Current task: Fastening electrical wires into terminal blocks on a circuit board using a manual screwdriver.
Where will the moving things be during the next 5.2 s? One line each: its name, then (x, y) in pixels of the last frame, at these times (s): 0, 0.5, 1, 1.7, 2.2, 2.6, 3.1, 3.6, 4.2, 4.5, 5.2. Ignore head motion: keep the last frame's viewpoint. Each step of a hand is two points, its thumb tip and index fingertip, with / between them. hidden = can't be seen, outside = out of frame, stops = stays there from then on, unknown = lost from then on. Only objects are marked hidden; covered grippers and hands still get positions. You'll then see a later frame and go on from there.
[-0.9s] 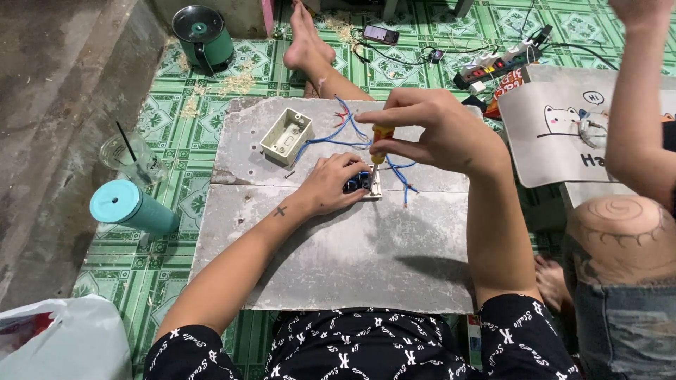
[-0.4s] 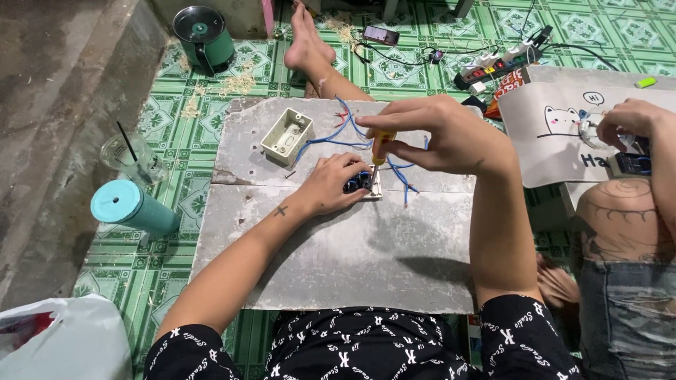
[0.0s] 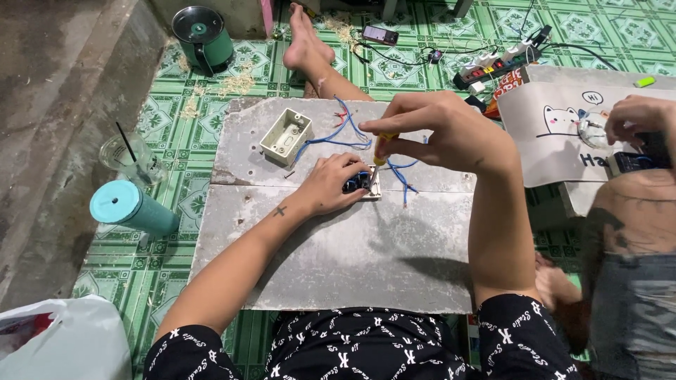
right hand: (383, 148)/(365, 133) (387, 146)/(369, 125) (392, 151)/(382, 129) (397, 151)/(386, 128) (388, 145)/(377, 124) (389, 149)/(391, 125) (387, 148)/(384, 123) (387, 151)/(388, 129) (378, 148)/(367, 121) (386, 146)/(365, 118) (385, 146)/(375, 124)

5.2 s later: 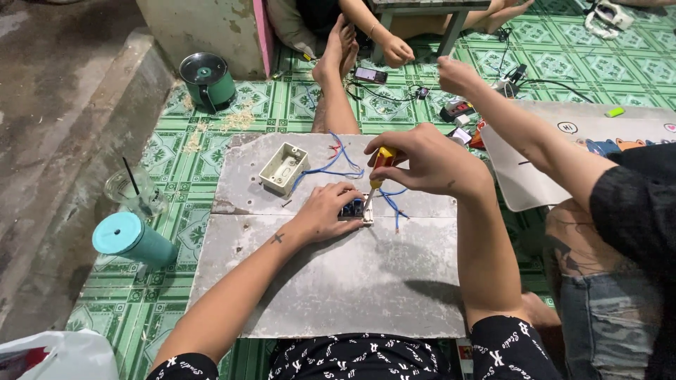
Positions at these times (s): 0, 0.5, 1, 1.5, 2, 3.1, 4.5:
yellow and red screwdriver: (377, 178) (387, 182) (436, 167) (398, 150) (395, 172) (396, 178) (383, 170)
white socket panel with blue terminal blocks: (353, 210) (353, 208) (354, 209) (354, 209) (355, 213) (353, 223) (360, 240)
left hand: (361, 224)/(362, 199) (362, 223)/(362, 197) (364, 223)/(362, 198) (362, 224)/(362, 197) (366, 230)/(366, 203) (336, 205)/(346, 210) (320, 166)/(332, 166)
right hand: (371, 176)/(362, 157) (387, 180)/(383, 167) (437, 169)/(435, 157) (400, 158)/(402, 141) (407, 188)/(409, 171) (406, 193)/(408, 180) (387, 186)/(390, 179)

